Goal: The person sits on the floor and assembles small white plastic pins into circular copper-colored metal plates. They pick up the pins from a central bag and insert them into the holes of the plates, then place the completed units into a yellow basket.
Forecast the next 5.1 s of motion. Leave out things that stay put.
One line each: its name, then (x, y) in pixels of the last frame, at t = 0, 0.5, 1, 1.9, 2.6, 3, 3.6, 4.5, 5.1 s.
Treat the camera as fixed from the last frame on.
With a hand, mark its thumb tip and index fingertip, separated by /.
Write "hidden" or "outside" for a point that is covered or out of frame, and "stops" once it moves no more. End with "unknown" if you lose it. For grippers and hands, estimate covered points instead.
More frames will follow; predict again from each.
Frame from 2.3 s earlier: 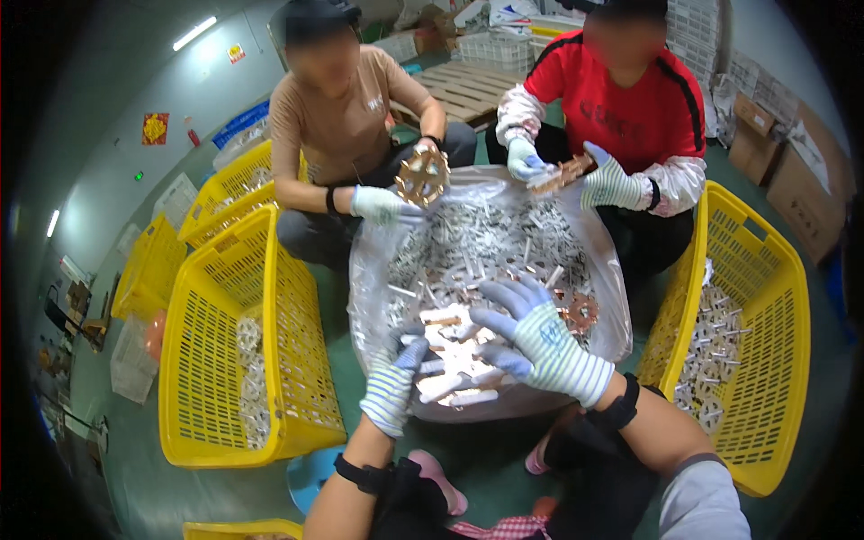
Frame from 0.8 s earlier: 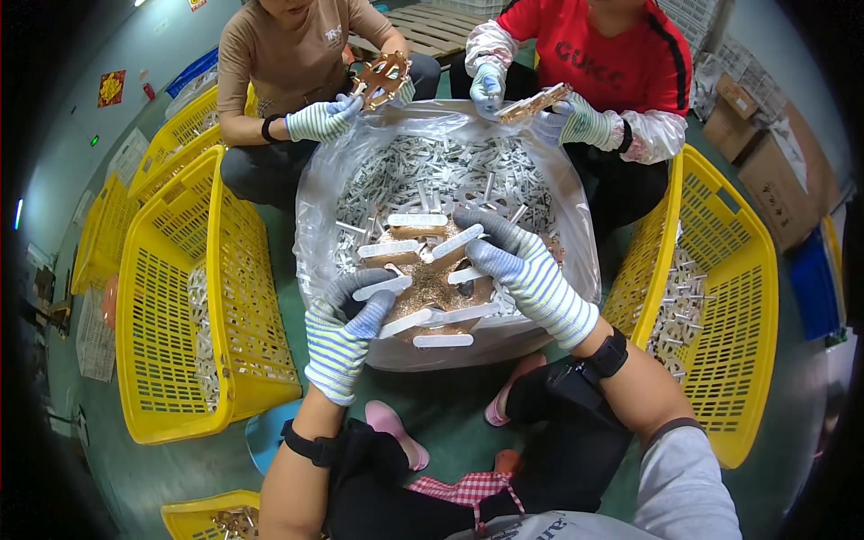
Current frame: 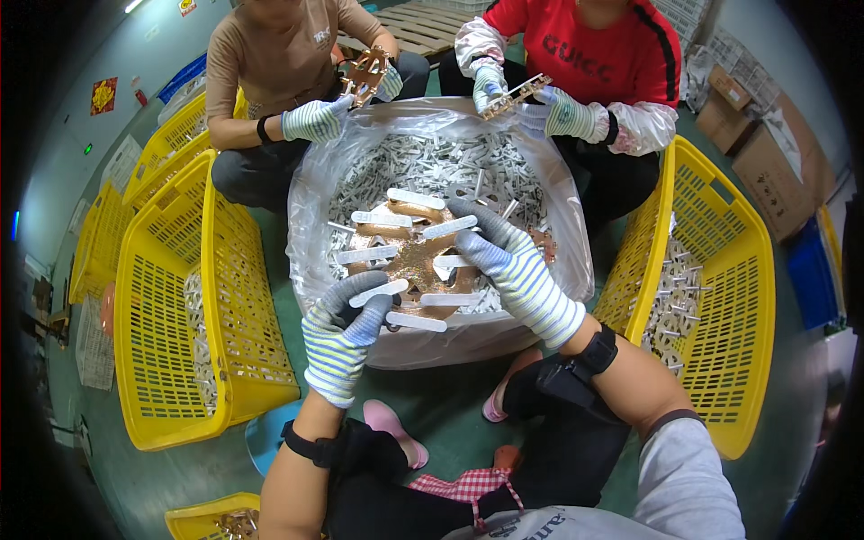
copper plate with white pins: (412, 262) (411, 248) (618, 135) (651, 334) hidden hidden hidden hidden hidden
round copper plate: hidden hidden hidden hidden hidden hidden outside (421, 250) (394, 281)
left hand: (386, 300)/(381, 277) (352, 287)/(358, 266) (325, 281)/(357, 233) (388, 300)/(397, 286) (165, 425)/(169, 389) outside/(200, 538) (275, 532)/(276, 534) (410, 287)/(380, 236) (350, 268)/(355, 254)
right hand: (462, 237)/(448, 207) (461, 258)/(436, 240) (641, 222)/(613, 196) (660, 328)/(660, 323) (729, 192)/(713, 187) (618, 154)/(569, 142) (477, 206)/(460, 221) (463, 229)/(443, 216) (477, 307)/(464, 292)

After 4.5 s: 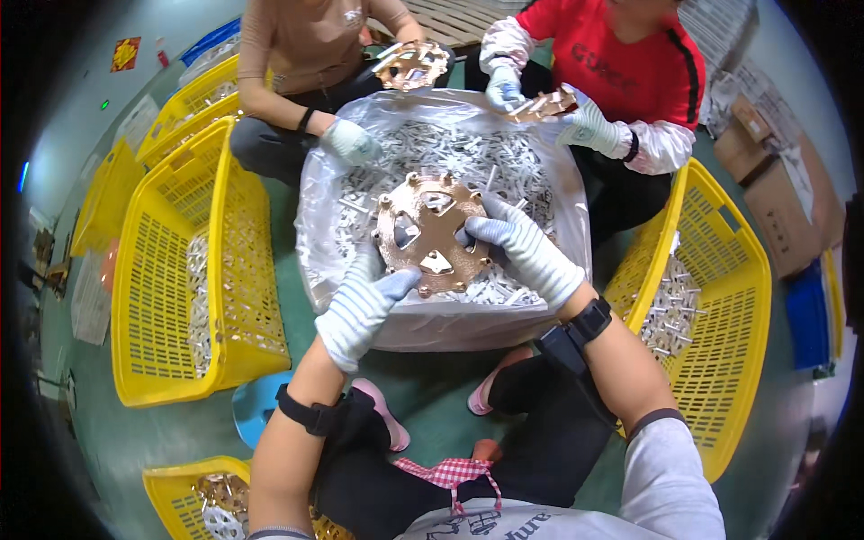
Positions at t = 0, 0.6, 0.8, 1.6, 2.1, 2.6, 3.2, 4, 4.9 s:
round copper plate: (432, 235) (402, 262) (399, 259) (434, 280) (445, 293) (444, 290) (438, 294) (436, 249) (443, 286)
white plastic pin: hidden hidden hidden (472, 225) (442, 243) (460, 242) (440, 241) hidden hidden
left hand: (418, 269)/(394, 217) (361, 245)/(366, 232) (364, 252)/(368, 222) (423, 239)/(434, 241) (432, 229)/(453, 234) (439, 245)/(445, 254) (430, 244)/(437, 243) (441, 268)/(444, 235) (436, 250)/(438, 239)
right hand: (474, 220)/(457, 206) (477, 298)/(467, 282) (477, 306)/(467, 296) (474, 235)/(471, 229) (453, 250)/(442, 232) (490, 203)/(486, 195) (462, 250)/(459, 231) (455, 261)/(449, 246) (453, 269)/(451, 235)

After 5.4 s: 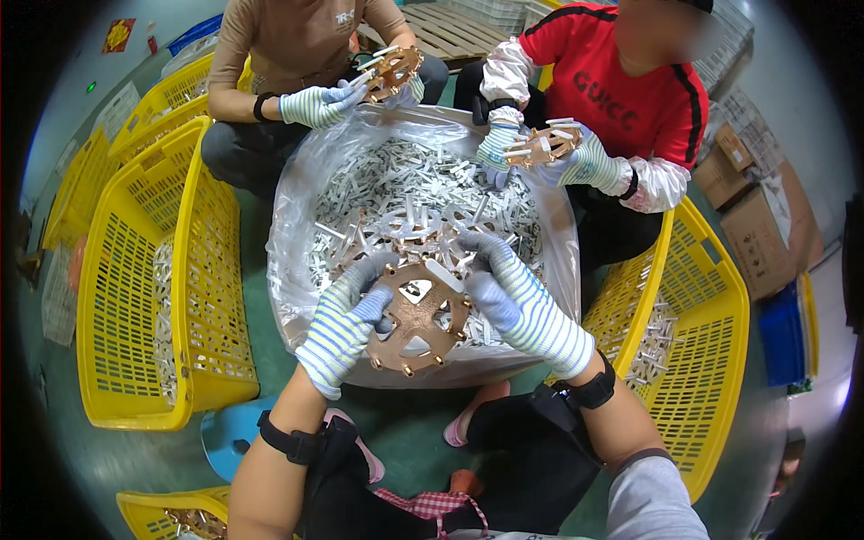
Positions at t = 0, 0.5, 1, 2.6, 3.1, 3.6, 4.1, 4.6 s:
round copper plate: (416, 317) (423, 349) (429, 341) (422, 315) (398, 295) (398, 321) (426, 324) (424, 296)
white plastic pin: (444, 275) hidden hidden hidden (433, 255) (434, 289) hidden hidden
white plastic pin: hidden hidden (439, 298) (433, 290) (402, 258) (406, 287) hidden hidden
white plastic pin: hidden hidden hidden hidden hidden (460, 291) (432, 305) (420, 304)
left hand: (387, 289)/(389, 262) (429, 309)/(423, 302) (425, 314)/(421, 296) (405, 302)/(401, 276) (379, 275)/(372, 256) (378, 283)/(384, 269) (421, 305)/(421, 281) (427, 319)/(423, 279)
right hand: (465, 285)/(466, 247) (441, 324)/(421, 264) (445, 308)/(443, 273) (464, 284)/(458, 275) (469, 341)/(470, 333) (476, 301)/(465, 286) (445, 314)/(443, 297) (436, 319)/(430, 302)

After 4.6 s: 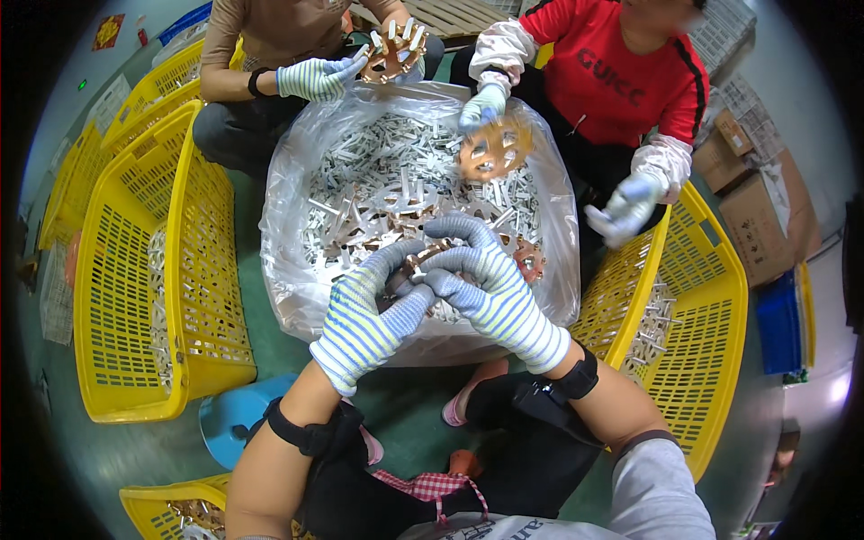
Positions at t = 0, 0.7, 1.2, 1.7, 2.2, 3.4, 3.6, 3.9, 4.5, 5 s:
round copper plate: (421, 267) (429, 274) (405, 250) (400, 279) (431, 304) (424, 268) (424, 276) (425, 317) (428, 333) (401, 231)
white plastic pin: hidden hidden (420, 218) (435, 257) hidden hidden hidden hidden hidden hidden
white plastic pin: (417, 275) (402, 242) (392, 222) (411, 251) hidden hidden hidden hidden hidden hidden
left hand: (425, 291)/(420, 250) (432, 290)/(420, 258) (366, 244)/(364, 226) (383, 256)/(381, 240) (414, 276)/(418, 263) (437, 291)/(425, 255) (430, 289)/(417, 262) (410, 268)/(411, 268) (420, 290)/(405, 246) (344, 236)/(351, 223)
right hand: (434, 291)/(427, 273) (437, 300)/(423, 275) (473, 251)/(471, 246) (477, 304)/(472, 296) (459, 272)/(444, 244) (430, 297)/(425, 276) (424, 311)/(419, 289) (452, 264)/(439, 247) (438, 269)/(423, 252) (470, 238)/(456, 241)

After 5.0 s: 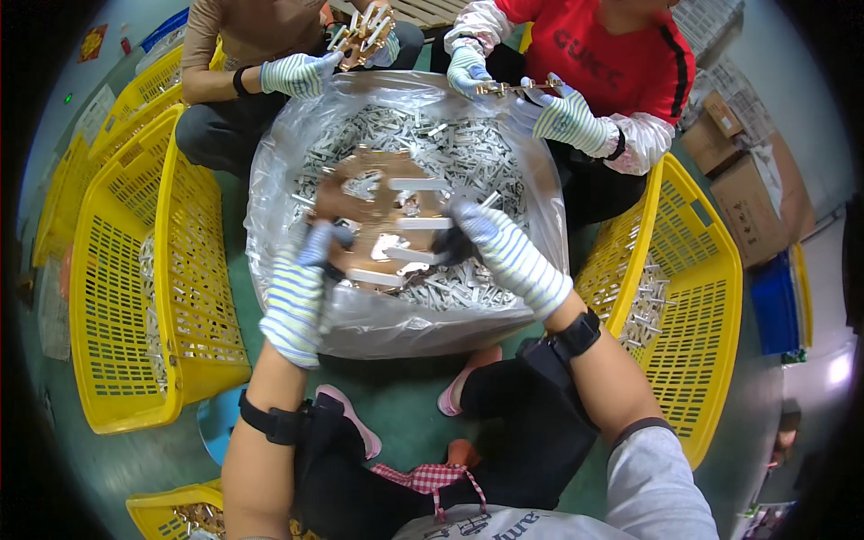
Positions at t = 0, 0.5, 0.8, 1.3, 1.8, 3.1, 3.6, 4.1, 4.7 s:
round copper plate: (378, 220) (374, 242) (375, 261) (394, 297) (394, 258) (403, 259) (376, 269) (381, 289) (402, 296)
white plastic pin: hidden hidden (444, 227) (427, 239) (406, 255) (399, 305) (358, 321) (365, 340) hidden
left hand: (320, 228)/(328, 215) (347, 239)/(338, 216) (364, 256)/(349, 220) (388, 257)/(401, 265) (393, 272)/(388, 230) (405, 278)/(400, 244) (345, 244)/(340, 217) (341, 251)/(349, 233) (383, 277)/(392, 238)
right hand: (449, 224)/(436, 227) (441, 306)/(432, 300) (464, 253)/(451, 250) (423, 277)/(399, 263) (418, 269)/(415, 245) (404, 290)/(398, 270) (448, 300)/(438, 290) (450, 262)/(445, 250) (423, 270)/(399, 247)

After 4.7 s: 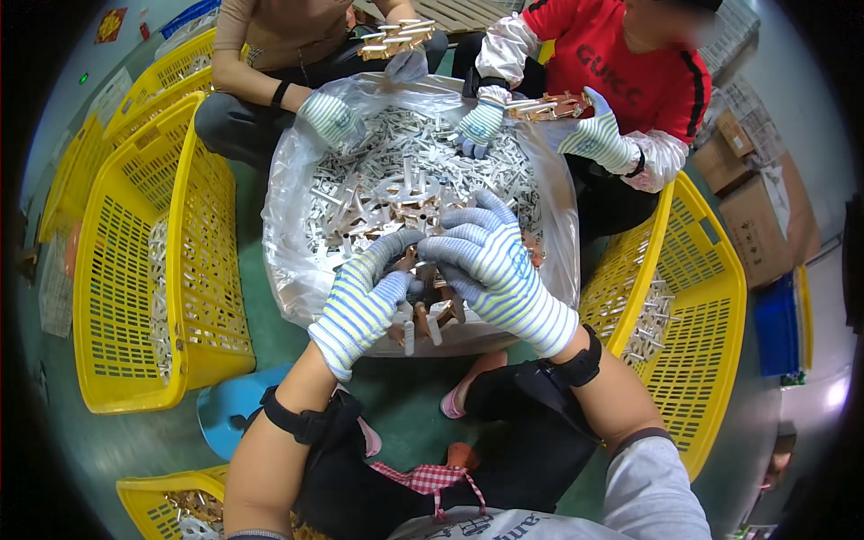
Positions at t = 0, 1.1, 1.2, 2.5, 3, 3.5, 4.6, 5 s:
round copper plate: (425, 294) (417, 272) (418, 272) (389, 291) (420, 329) (420, 293) (416, 272) (397, 270)
left hand: (409, 275)/(418, 238) (420, 284)/(421, 250) (425, 285)/(423, 252) (370, 251)/(373, 246) (415, 277)/(417, 276) (410, 269)/(418, 257) (425, 278)/(415, 249) (364, 233)/(368, 226)
right hand: (447, 270)/(427, 246) (433, 296)/(425, 272) (433, 296)/(425, 272) (477, 276)/(460, 258) (441, 278)/(422, 248) (441, 277)/(428, 259) (426, 292)/(423, 275) (483, 223)/(477, 213)

